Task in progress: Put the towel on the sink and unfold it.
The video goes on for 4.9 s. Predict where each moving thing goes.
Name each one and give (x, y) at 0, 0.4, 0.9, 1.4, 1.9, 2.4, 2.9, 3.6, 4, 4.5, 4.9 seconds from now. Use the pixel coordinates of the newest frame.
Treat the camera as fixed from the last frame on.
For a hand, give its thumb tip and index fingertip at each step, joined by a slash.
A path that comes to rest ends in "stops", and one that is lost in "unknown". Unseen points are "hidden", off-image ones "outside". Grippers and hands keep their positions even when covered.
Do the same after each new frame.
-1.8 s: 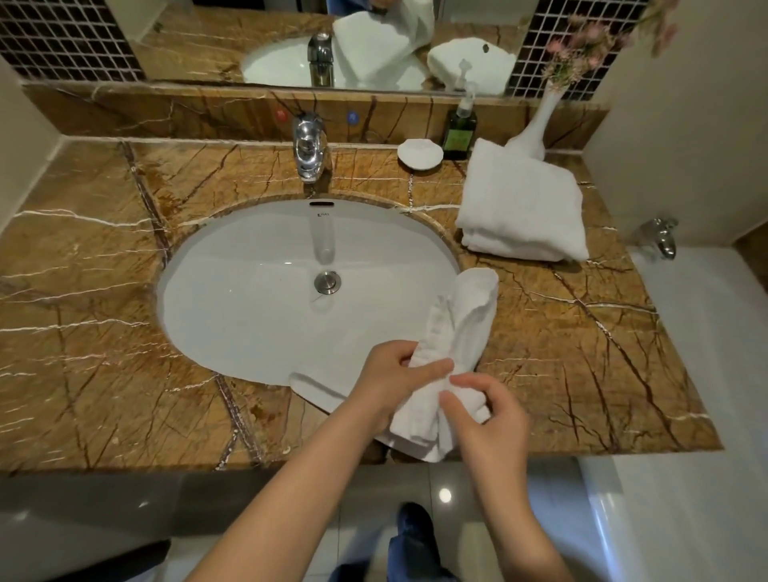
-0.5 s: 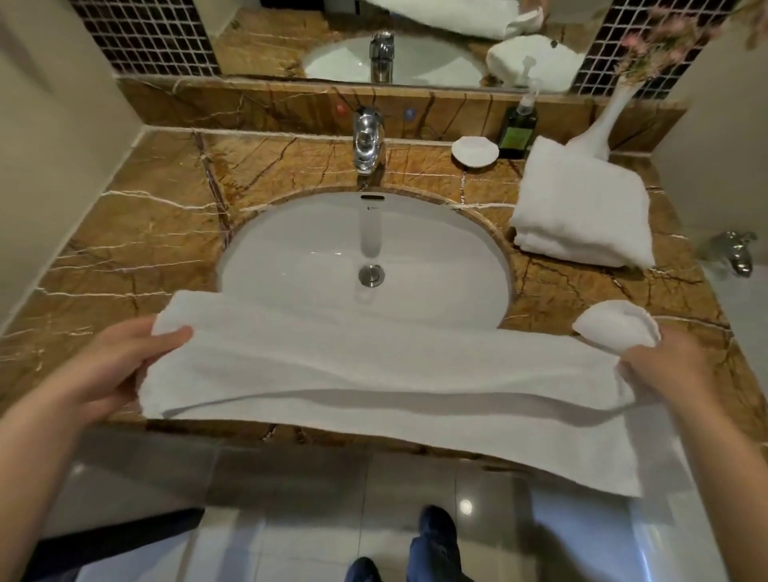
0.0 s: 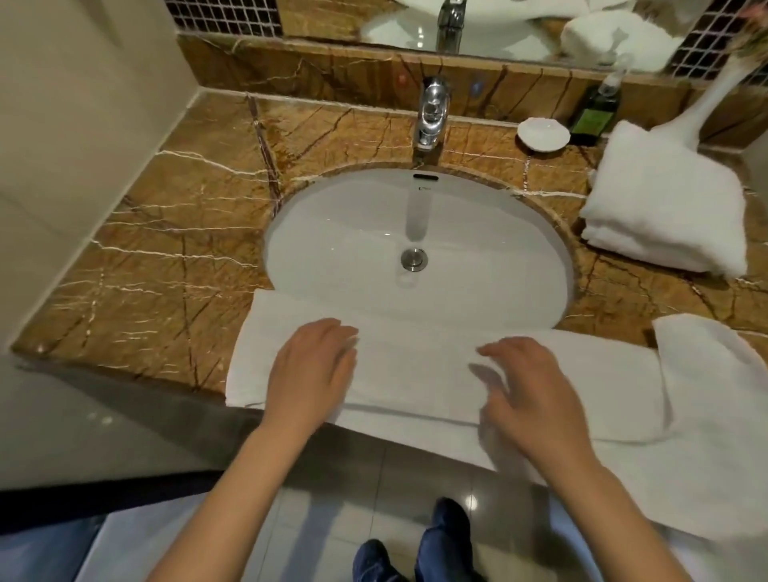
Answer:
white hand towel: (480, 396) (494, 386) (461, 382) (431, 378) (428, 370) (436, 375) (427, 369) (440, 356) (440, 359) (447, 358) (452, 366)
left hand: (350, 349)/(351, 327) (316, 339)/(320, 310) (307, 337)/(315, 311) (543, 382)/(548, 351) (527, 363)/(522, 324) (551, 394)/(542, 361) (585, 461)/(617, 420) (600, 460)/(628, 442) (515, 409)/(528, 387) (498, 396)/(499, 402) (501, 433)/(491, 431)
right hand: (493, 385)/(482, 350) (427, 394)/(418, 385) (458, 454)/(455, 439) (603, 375)/(650, 378) (627, 333)/(627, 323) (681, 404)/(677, 419) (664, 352)/(662, 348) (665, 413)/(692, 427) (574, 419)/(575, 395) (590, 407)/(586, 388) (592, 426)/(578, 422)

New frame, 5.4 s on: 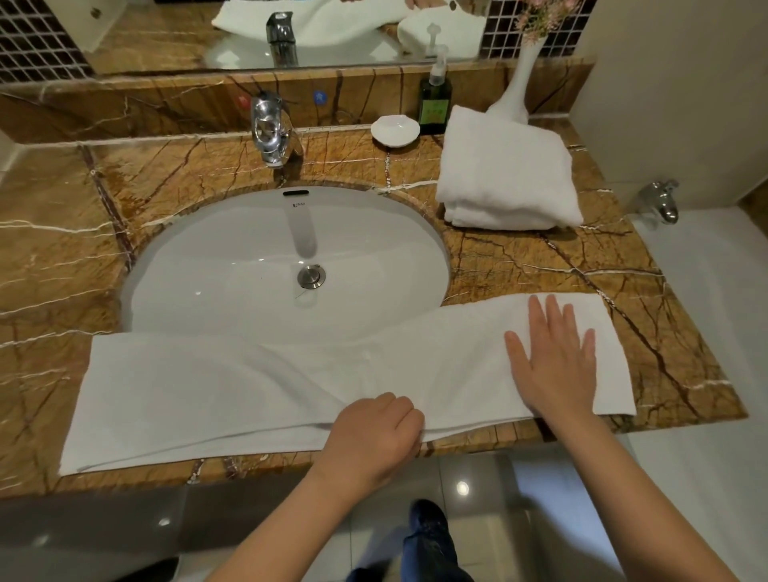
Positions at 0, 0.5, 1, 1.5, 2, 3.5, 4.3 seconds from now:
white hand towel: (348, 384) (350, 380) (355, 382) (362, 381) (354, 385) (316, 398) (304, 402)
left hand: (404, 432)/(400, 436) (396, 431)/(387, 430) (383, 421)/(385, 425) (338, 421)/(323, 393) (261, 420)/(264, 411) (122, 454)/(119, 458) (66, 429)/(75, 394)
right hand: (513, 332)/(538, 296) (436, 445)/(441, 433) (429, 419)/(431, 419) (437, 428)/(435, 419) (374, 421)/(373, 416) (188, 435)/(194, 437) (187, 463)/(182, 457)

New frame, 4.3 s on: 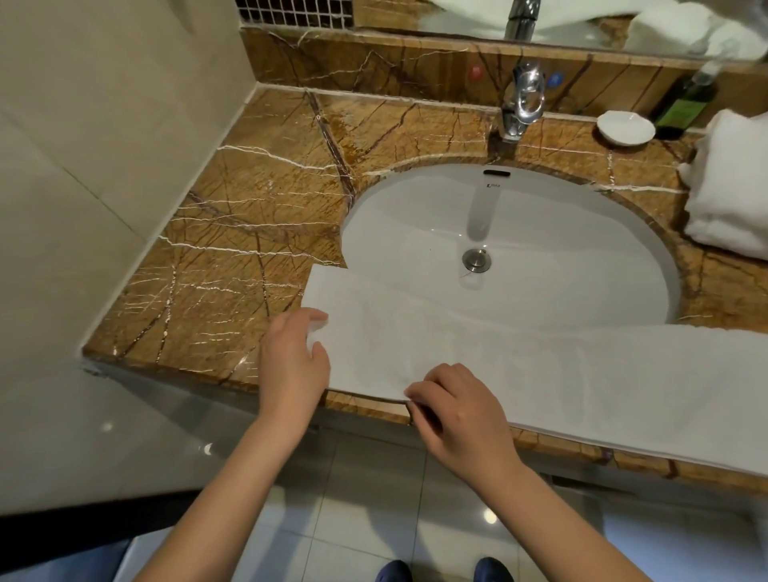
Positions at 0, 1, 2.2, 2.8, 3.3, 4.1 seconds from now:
white hand towel: (558, 382) (501, 386) (499, 379) (484, 380) (495, 378) (489, 382)
left hand: (311, 341)/(323, 311) (320, 348)/(340, 313) (500, 368)/(489, 326) (598, 405)/(589, 358) (636, 436)/(627, 385) (643, 366)/(634, 338)
right hand: (414, 405)/(413, 398) (377, 357)/(393, 312) (608, 385)/(621, 342) (728, 416)/outside (707, 401)/(746, 369) (623, 463)/(646, 488)

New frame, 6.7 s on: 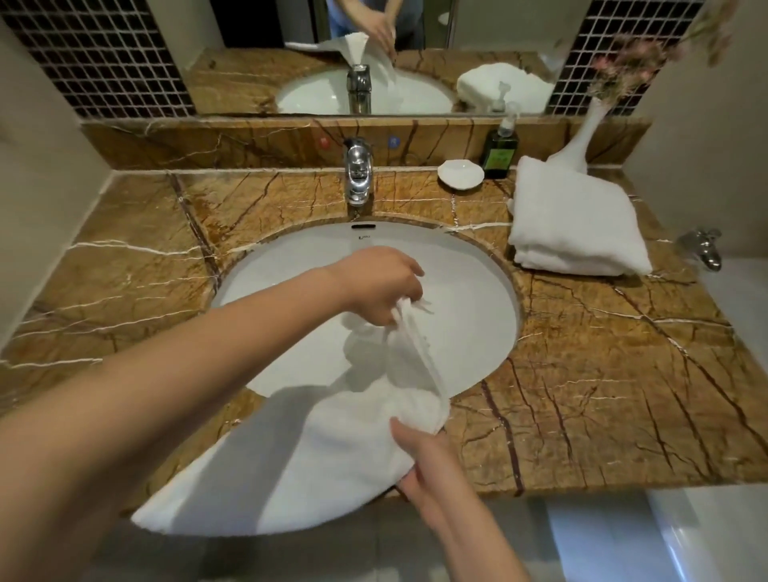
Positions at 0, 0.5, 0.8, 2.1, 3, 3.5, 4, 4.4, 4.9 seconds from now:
white hand towel: (354, 426) (426, 426) (424, 434) (422, 450) (417, 451) (410, 453) (421, 458) (416, 450) (397, 446)
left hand: (398, 312)/(404, 308) (309, 411)/(311, 389) (305, 416)/(305, 370) (304, 466)/(290, 415) (184, 391)/(171, 388) (201, 433)/(175, 398) (377, 497)/(373, 508) (355, 495)/(355, 501) (297, 498)/(303, 502)
right hand: (389, 427)/(388, 410) (448, 386)/(485, 383) (439, 378)/(451, 359) (401, 454)/(398, 408) (397, 453)/(400, 411) (392, 431)/(393, 411) (405, 388)/(412, 386) (376, 394)/(391, 391) (330, 377)/(368, 372)

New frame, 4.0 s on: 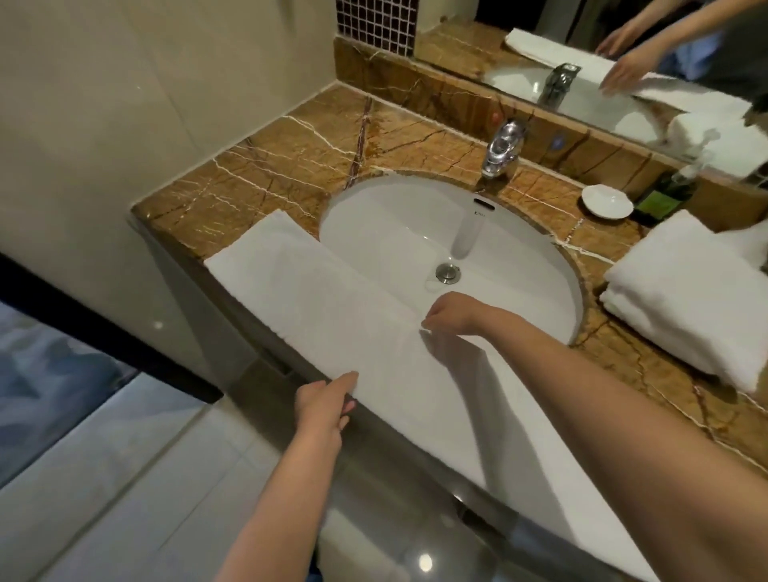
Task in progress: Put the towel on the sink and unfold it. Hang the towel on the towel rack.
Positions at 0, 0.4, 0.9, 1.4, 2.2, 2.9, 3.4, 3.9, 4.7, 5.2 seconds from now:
white hand towel: (402, 378) (403, 372) (388, 339) (346, 252) (310, 91) outside outside outside outside outside
left hand: (354, 373)/(348, 381) (342, 362)/(340, 368) (307, 315)/(308, 320) (270, 200)/(269, 198) outside outside outside unknown
right hand: (425, 324)/(433, 331) (402, 315)/(413, 319) (375, 266)/(400, 273) (373, 165)/(379, 182) outside outside outside outside unknown

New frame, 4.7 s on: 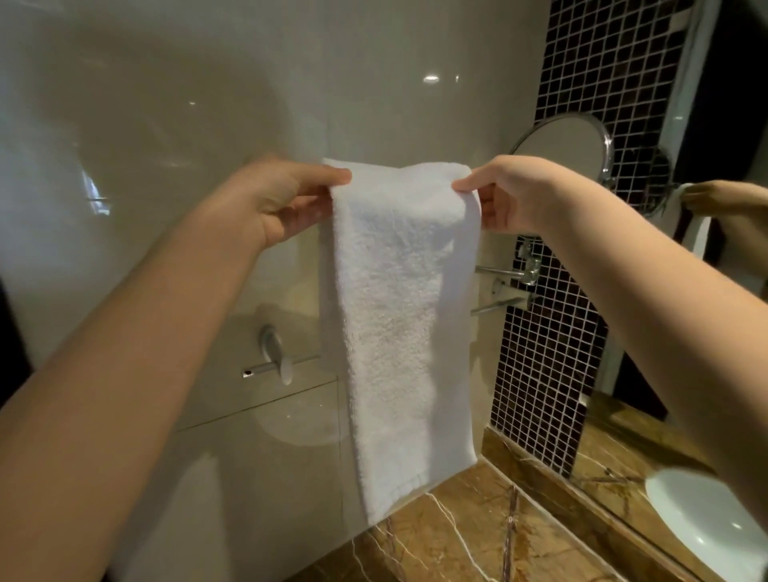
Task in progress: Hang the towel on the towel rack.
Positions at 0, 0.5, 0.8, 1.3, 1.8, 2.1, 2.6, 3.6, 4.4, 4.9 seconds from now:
white hand towel: (402, 322) (383, 280) (367, 274) (367, 335) (361, 393) (355, 406) (353, 416) (360, 424) (360, 422) (363, 430)
left hand: (348, 179)/(345, 173) (323, 123)/(323, 116) (316, 125)/(313, 119) (322, 227)/(316, 223) (314, 317)/(307, 309) (309, 337)/(296, 326) (310, 346)/(295, 331) (324, 346)/(318, 350) (325, 402)/(323, 404) (324, 395)/(309, 427)
right hand: (451, 193)/(449, 187) (426, 145)/(420, 142) (412, 152)/(407, 150) (404, 232)/(402, 229) (391, 309)/(397, 304) (385, 321)/(393, 313) (384, 331)/(392, 327) (371, 330)/(361, 328) (389, 377)/(383, 378) (388, 367)/(403, 389)

